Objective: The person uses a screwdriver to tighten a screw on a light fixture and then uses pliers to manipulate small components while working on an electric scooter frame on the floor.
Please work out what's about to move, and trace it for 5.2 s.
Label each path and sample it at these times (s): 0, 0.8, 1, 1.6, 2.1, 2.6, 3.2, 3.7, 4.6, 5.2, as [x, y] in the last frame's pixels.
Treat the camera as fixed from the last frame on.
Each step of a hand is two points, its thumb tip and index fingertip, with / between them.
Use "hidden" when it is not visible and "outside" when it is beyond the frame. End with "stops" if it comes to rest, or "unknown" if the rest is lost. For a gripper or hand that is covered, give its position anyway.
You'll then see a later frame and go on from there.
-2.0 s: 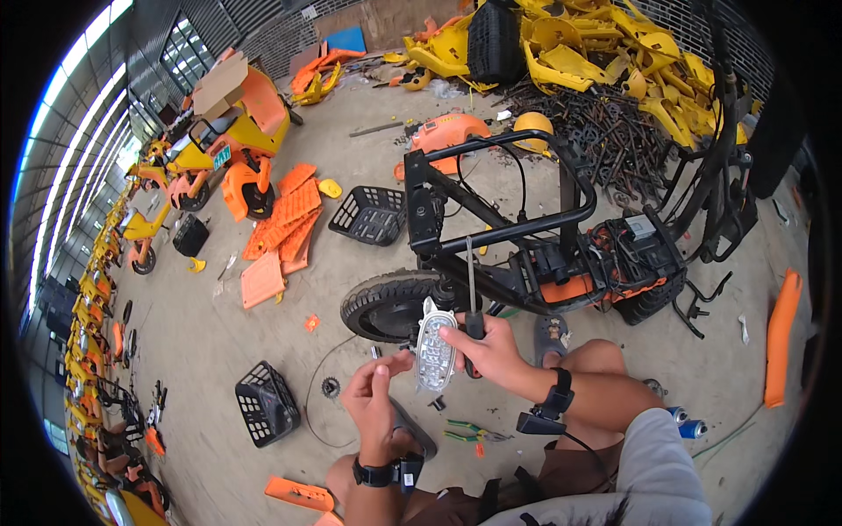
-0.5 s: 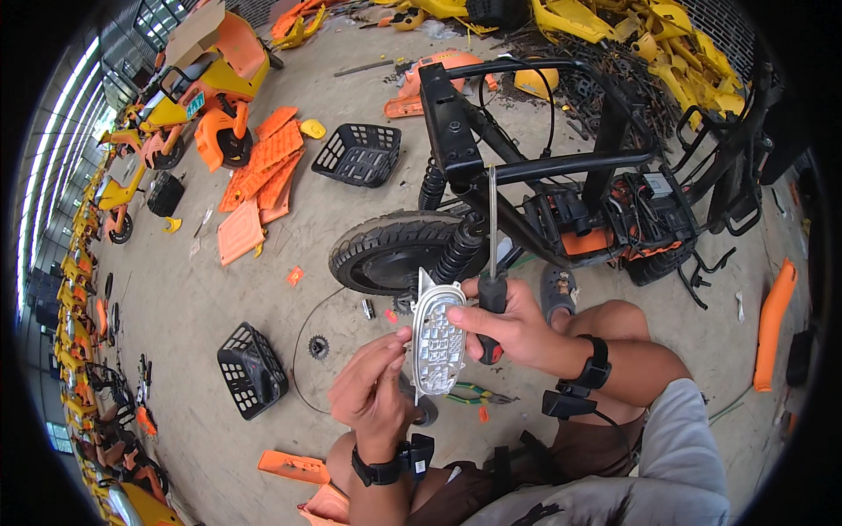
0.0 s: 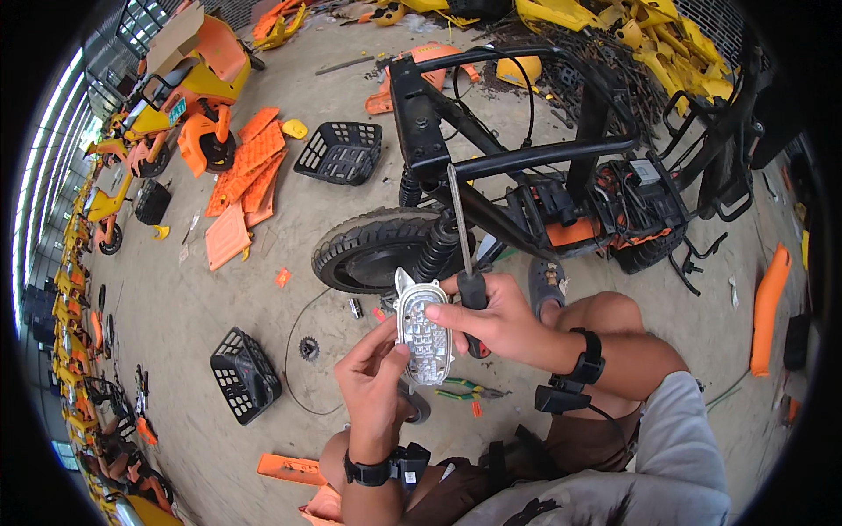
screwdriver with black and red handle: [467, 264] [459, 273] [457, 272] [455, 273] [453, 274] [452, 280] [449, 281] [444, 286] [457, 271] [445, 288]
left hand: [401, 347]/[397, 318] [401, 340]/[399, 316] [402, 342]/[400, 316] [403, 343]/[402, 318] [405, 347]/[401, 320] [406, 349]/[401, 322] [404, 350]/[401, 322] [404, 352]/[400, 326] [372, 337]/[378, 326] [411, 347]/[403, 341]
right hand: [430, 311]/[423, 303] [426, 321]/[428, 314] [426, 320]/[429, 314] [424, 319]/[429, 315] [424, 317]/[428, 317] [426, 324]/[423, 316] [425, 323]/[425, 313] [425, 327]/[430, 326] [431, 311]/[434, 313] [430, 329]/[439, 308]

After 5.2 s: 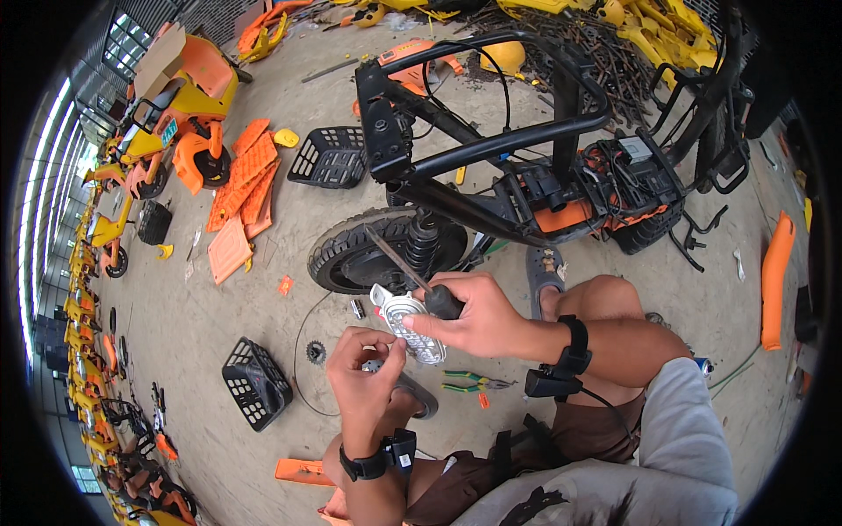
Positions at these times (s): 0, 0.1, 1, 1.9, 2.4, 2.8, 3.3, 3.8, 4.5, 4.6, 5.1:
screwdriver with black and red handle: [425, 284] [424, 289] [435, 270] [438, 268] [438, 267] [434, 269] [434, 273] [441, 261] [436, 273] stops
left hand: [400, 344]/[392, 338] [399, 347]/[391, 342] [336, 330]/[311, 310] [395, 337]/[395, 307] [395, 339]/[397, 307] [393, 340]/[397, 310] [361, 330]/[367, 313] [396, 333]/[396, 303] [390, 330]/[395, 312] [387, 331]/[394, 313] [395, 330]/[399, 310]
right hand: [412, 325]/[421, 304] [411, 328]/[420, 307] [409, 317]/[417, 313] [410, 313]/[418, 310] [410, 309]/[409, 305] [410, 316]/[417, 309] [409, 320]/[415, 314] [412, 303]/[414, 308] [410, 320]/[415, 307] stops

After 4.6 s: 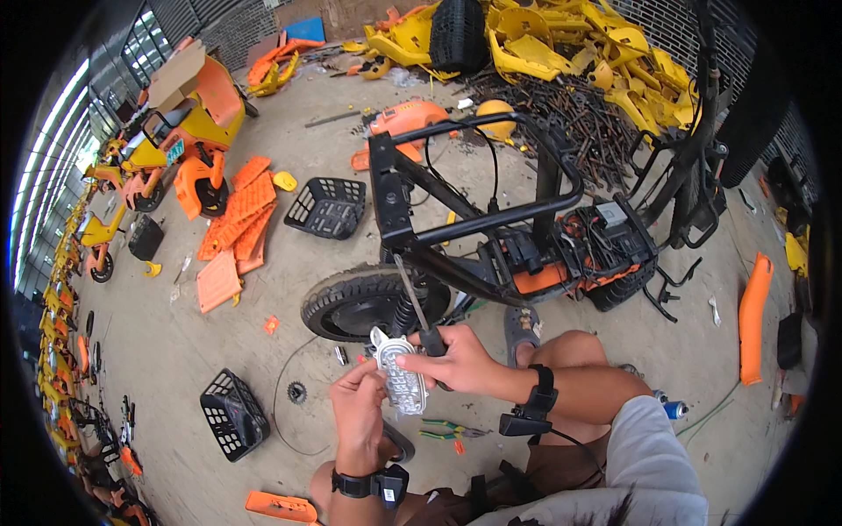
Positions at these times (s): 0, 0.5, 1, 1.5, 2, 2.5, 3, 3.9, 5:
silver oval light fixture: [401, 375] [402, 373] [398, 375] [400, 376] [400, 376] [400, 377] [398, 378] [402, 379] [417, 362]
screwdriver with black and red handle: [425, 325] [426, 323] [419, 327] [421, 322] [422, 324] [422, 325] [417, 327] [422, 324] [444, 305]
left hand: [378, 372]/[385, 357] [385, 372]/[390, 355] [374, 377]/[382, 360] [378, 379]/[387, 359] [376, 376]/[385, 358] [377, 377]/[386, 359] [377, 377]/[386, 358] [381, 376]/[388, 357] [365, 347]/[374, 334]
right hand: [400, 361]/[404, 354] [402, 358]/[406, 356] [395, 361]/[400, 357] [398, 361]/[403, 355] [400, 358]/[404, 359] [400, 359]/[404, 357] [396, 359]/[400, 358] [401, 360]/[405, 358] [424, 326]/[434, 333]

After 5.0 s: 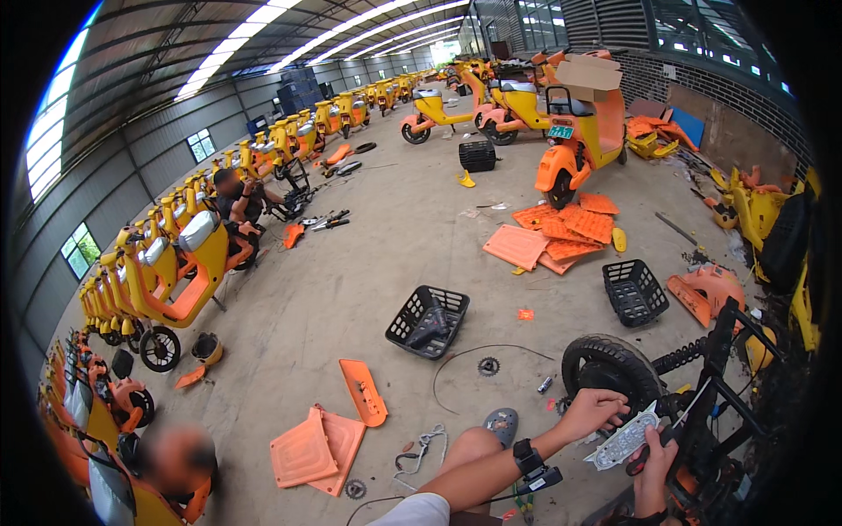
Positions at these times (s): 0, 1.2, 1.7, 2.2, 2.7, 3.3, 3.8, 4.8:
silver oval light fixture: [624, 439] [624, 435] [625, 434] [625, 433] [624, 421] [627, 430] [630, 430] [619, 437]
screwdriver with black and red handle: [672, 426] [667, 420] [665, 419] [654, 419] [641, 425] [652, 421] [657, 422] [669, 421]
left hand: [620, 400]/[626, 400] [621, 416]/[621, 412] [616, 422]/[618, 412] [611, 428]/[612, 419] [609, 427]/[606, 421] [604, 416]/[603, 416] [607, 407]/[611, 413] [616, 402]/[625, 414]
right hand: [653, 425]/[649, 435] [645, 423]/[636, 425] [645, 421]/[639, 427] [634, 427]/[641, 427] [629, 432]/[637, 426] [637, 429]/[645, 425] [638, 425]/[640, 425] [643, 424]/[637, 423]

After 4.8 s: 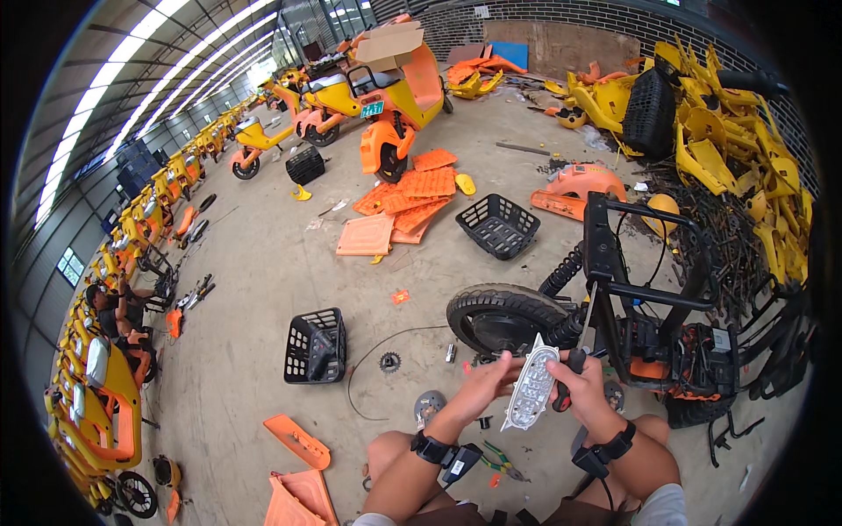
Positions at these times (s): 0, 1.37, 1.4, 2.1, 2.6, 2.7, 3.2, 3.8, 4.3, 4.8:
silver oval light fixture: [531, 385] [492, 364] [491, 360] [478, 354] [485, 338] [492, 339] [490, 337] [475, 337] [487, 343] [476, 339]
screwdriver with black and red handle: [579, 347] [554, 359] [551, 364] [529, 375] [542, 374] [547, 371] [545, 373] [538, 358] [548, 360] [536, 365]
left hand: [508, 354]/[529, 357] [465, 337]/[508, 339] [462, 337]/[505, 337] [450, 334]/[484, 325] [481, 346]/[483, 326] [489, 348]/[492, 322] [491, 347]/[492, 319] [480, 343]/[476, 318] [501, 354]/[484, 321] [489, 349]/[476, 334]
right hand: [549, 364]/[543, 364] [547, 384]/[546, 361] [545, 387]/[544, 363] [548, 394]/[545, 371] [560, 393]/[559, 370] [562, 392]/[564, 366] [571, 375]/[556, 374] [586, 351]/[571, 346] [577, 370]/[578, 360] [560, 387]/[566, 369]

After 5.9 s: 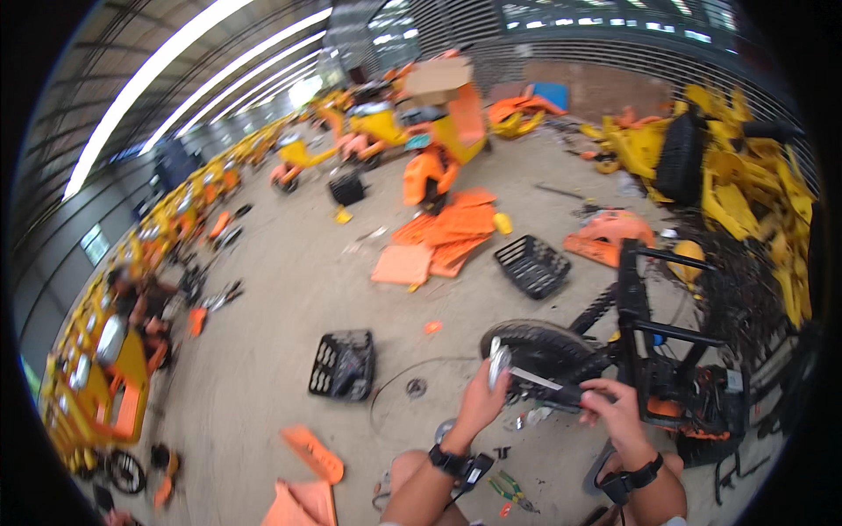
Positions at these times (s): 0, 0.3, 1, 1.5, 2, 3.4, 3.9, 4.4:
silver oval light fixture: [499, 367] [499, 362] [525, 373] [545, 393] [547, 392] stops
screwdriver with black and red handle: [562, 389] [634, 344] [572, 395] [596, 397] [587, 402] stops
left hand: [509, 372]/[502, 365] [466, 349]/[499, 336] [493, 351]/[515, 327] [520, 366]/[547, 349] [522, 369]/[546, 353] [529, 364]/[567, 379] [529, 365]/[567, 377] [529, 367]/[555, 358]
right hand: [587, 397]/[584, 386] [639, 378]/[622, 353] [588, 417]/[576, 400] [572, 412]/[567, 384] [566, 423]/[569, 380] [565, 420]/[567, 383] stops

